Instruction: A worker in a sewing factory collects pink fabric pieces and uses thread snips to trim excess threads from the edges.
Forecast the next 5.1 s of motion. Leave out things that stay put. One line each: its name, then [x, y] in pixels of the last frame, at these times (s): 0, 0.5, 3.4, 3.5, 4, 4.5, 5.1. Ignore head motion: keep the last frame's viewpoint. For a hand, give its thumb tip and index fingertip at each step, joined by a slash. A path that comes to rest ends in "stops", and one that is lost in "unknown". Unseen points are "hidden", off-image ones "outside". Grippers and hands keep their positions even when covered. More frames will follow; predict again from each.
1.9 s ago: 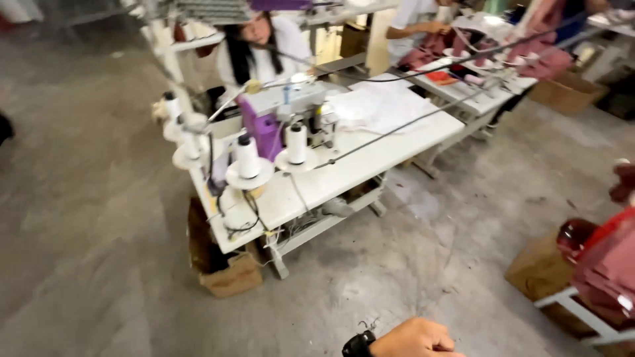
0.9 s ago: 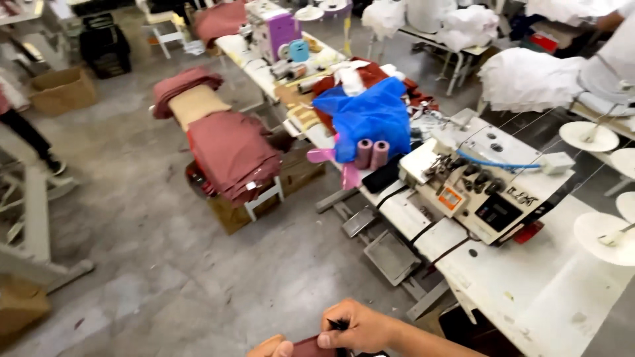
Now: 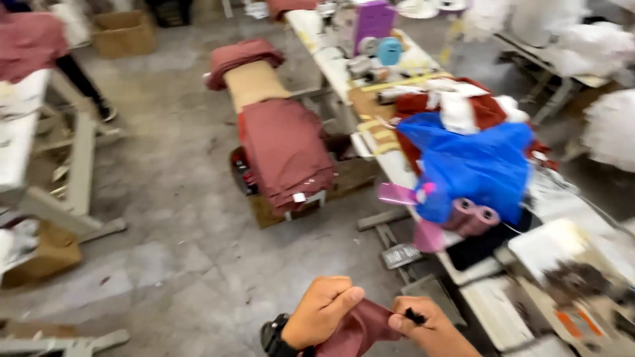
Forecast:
pink fabric piece: [357, 331] [253, 270] [305, 154] [288, 160] [224, 168] [199, 165] [164, 111]
black thread snips: [415, 317] [300, 256] [334, 120] [315, 120] [241, 132] [212, 121] [223, 116]
left hand: [357, 292]/[340, 308] [243, 234]/[240, 241] [287, 168]/[288, 177] [269, 177]/[269, 181] [213, 186]/[200, 186] [193, 191]/[194, 179] [151, 98]/[151, 101]
right hand: [391, 321]/[400, 330] [283, 264]/[290, 269] [320, 122]/[326, 125] [301, 123]/[304, 124] [228, 133]/[229, 133] [198, 123]/[201, 125] [214, 115]/[221, 112]

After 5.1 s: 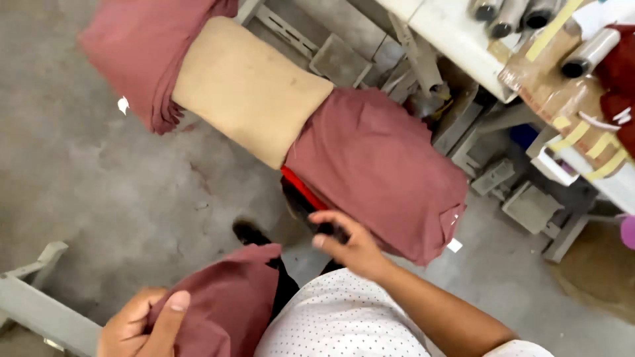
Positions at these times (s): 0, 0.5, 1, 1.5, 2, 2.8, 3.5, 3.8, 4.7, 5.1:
pink fabric piece: [226, 305] [120, 284] [77, 279] [81, 240] [109, 198] [104, 177] [27, 161] [118, 180] [101, 185] [102, 188]
black thread snips: [332, 231] [326, 215] [213, 181] [70, 190] [93, 162] [55, 148] [15, 137] [15, 123] outside outside
left hand: [179, 305]/[181, 310] [132, 240]/[129, 246] [113, 214]/[115, 222] [100, 249]/[103, 258] [101, 205]/[113, 209] [104, 187]/[115, 184] unknown
right hand: [318, 243]/[312, 221] [310, 208]/[307, 207] [196, 192]/[188, 183] [65, 210]/[59, 209] [96, 180]/[102, 165] [71, 164]/[75, 159] [21, 154]/[29, 154] [25, 145]/[29, 130] [26, 144]/[3, 165] [30, 145]/[3, 169]

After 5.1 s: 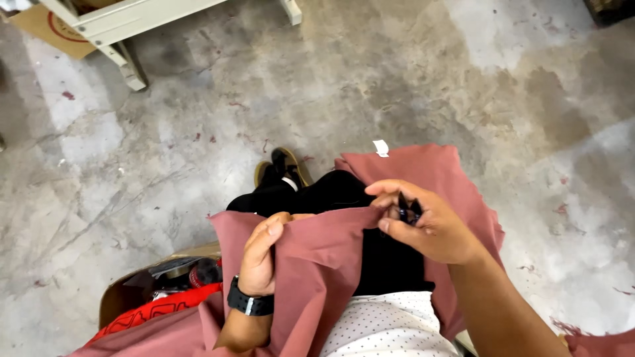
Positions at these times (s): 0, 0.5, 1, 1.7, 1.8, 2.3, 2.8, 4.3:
pink fabric piece: [310, 273] [315, 281] [305, 284] [287, 289] [286, 295] [298, 286] [293, 286] [298, 290]
black thread snips: [409, 209] [413, 203] [413, 201] [367, 226] [368, 222] [361, 210] [307, 233] [301, 238]
left hand: [276, 228]/[290, 232] [248, 207]/[301, 238] [233, 208]/[297, 216] [281, 296]/[281, 292] [286, 283]/[282, 284] [296, 253]/[294, 244] [289, 246]/[297, 230] [291, 241]/[297, 231]
right hand: [385, 226]/[371, 195] [382, 217]/[374, 188] [384, 217]/[378, 190] [350, 245]/[333, 228] [347, 239]/[331, 222] [340, 223]/[333, 200] [314, 248]/[301, 219] [306, 244]/[294, 226]

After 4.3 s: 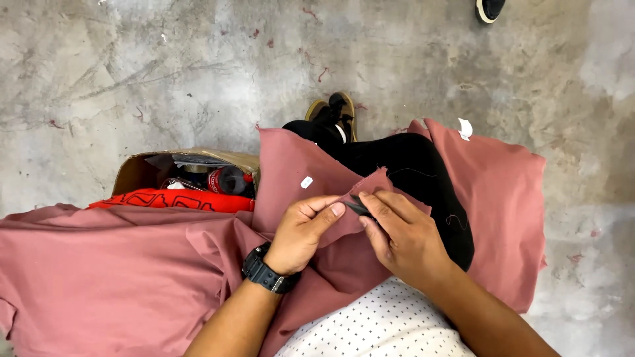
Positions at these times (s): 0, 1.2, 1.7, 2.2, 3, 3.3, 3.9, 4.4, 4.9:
pink fabric piece: [332, 256] [326, 197] [335, 192] [344, 239] [354, 249] [353, 245] [348, 248] stops
black thread snips: [361, 207] [373, 231] [361, 224] [379, 218] [415, 205] [429, 207] [391, 203] stops
right hand: [364, 216]/[359, 193] [365, 242]/[354, 230] [366, 238]/[353, 228] [384, 249]/[375, 238] [389, 215]/[389, 215] [399, 212]/[402, 220] [387, 212]/[389, 179] stops

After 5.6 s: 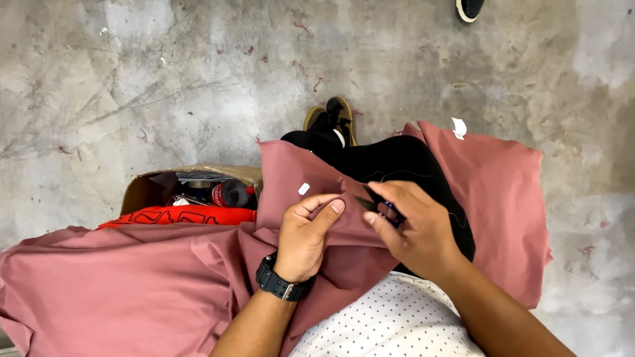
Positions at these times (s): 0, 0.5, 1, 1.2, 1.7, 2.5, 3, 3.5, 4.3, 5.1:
pink fabric piece: [335, 256] [335, 256] [334, 255] [336, 256] [337, 255] [335, 255] [345, 254] [351, 254] [349, 256] [344, 256]
black thread snips: [379, 205] [372, 205] [372, 205] [374, 204] [374, 204] [371, 206] [398, 209] [408, 186] [389, 208] [397, 201]
left hand: [341, 204]/[342, 197] [345, 203]/[347, 195] [347, 204]/[349, 196] [347, 203]/[350, 197] [349, 207]/[353, 201] [347, 208]/[351, 202] [352, 214]/[360, 209] [356, 220]/[361, 210] [357, 216]/[365, 214] [351, 216]/[359, 214]
right hand: [370, 213]/[372, 184] [365, 212]/[363, 184] [363, 211]/[362, 184] [362, 213]/[363, 185] [363, 213]/[364, 186] [365, 213]/[363, 188] [367, 209]/[368, 206] [394, 185]/[391, 187] [371, 207]/[370, 211] [368, 208]/[370, 205]

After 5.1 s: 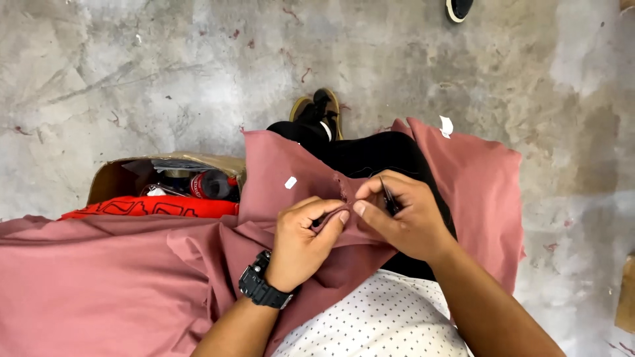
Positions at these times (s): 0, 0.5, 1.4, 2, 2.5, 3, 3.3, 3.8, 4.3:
pink fabric piece: [335, 256] [324, 246] [328, 245] [324, 248] [324, 249] [327, 250] stops
black thread snips: [389, 199] [419, 272] [372, 210] [360, 200] [362, 201] [362, 203] [369, 201] [378, 198] [369, 205]
left hand: [343, 215]/[351, 213] [331, 205]/[336, 194] [327, 203]/[333, 190] [330, 205]/[336, 193] [330, 205]/[336, 194] [332, 206]/[339, 198] [339, 205]/[345, 199] [337, 204]/[344, 201] [335, 202]/[342, 196]
right hand: [360, 207]/[362, 203] [403, 249]/[388, 286] [369, 224]/[368, 187] [356, 208]/[354, 177] [358, 210]/[355, 181] [357, 210]/[352, 180] [356, 211]/[356, 179] [365, 206]/[367, 176] [363, 213]/[361, 185]

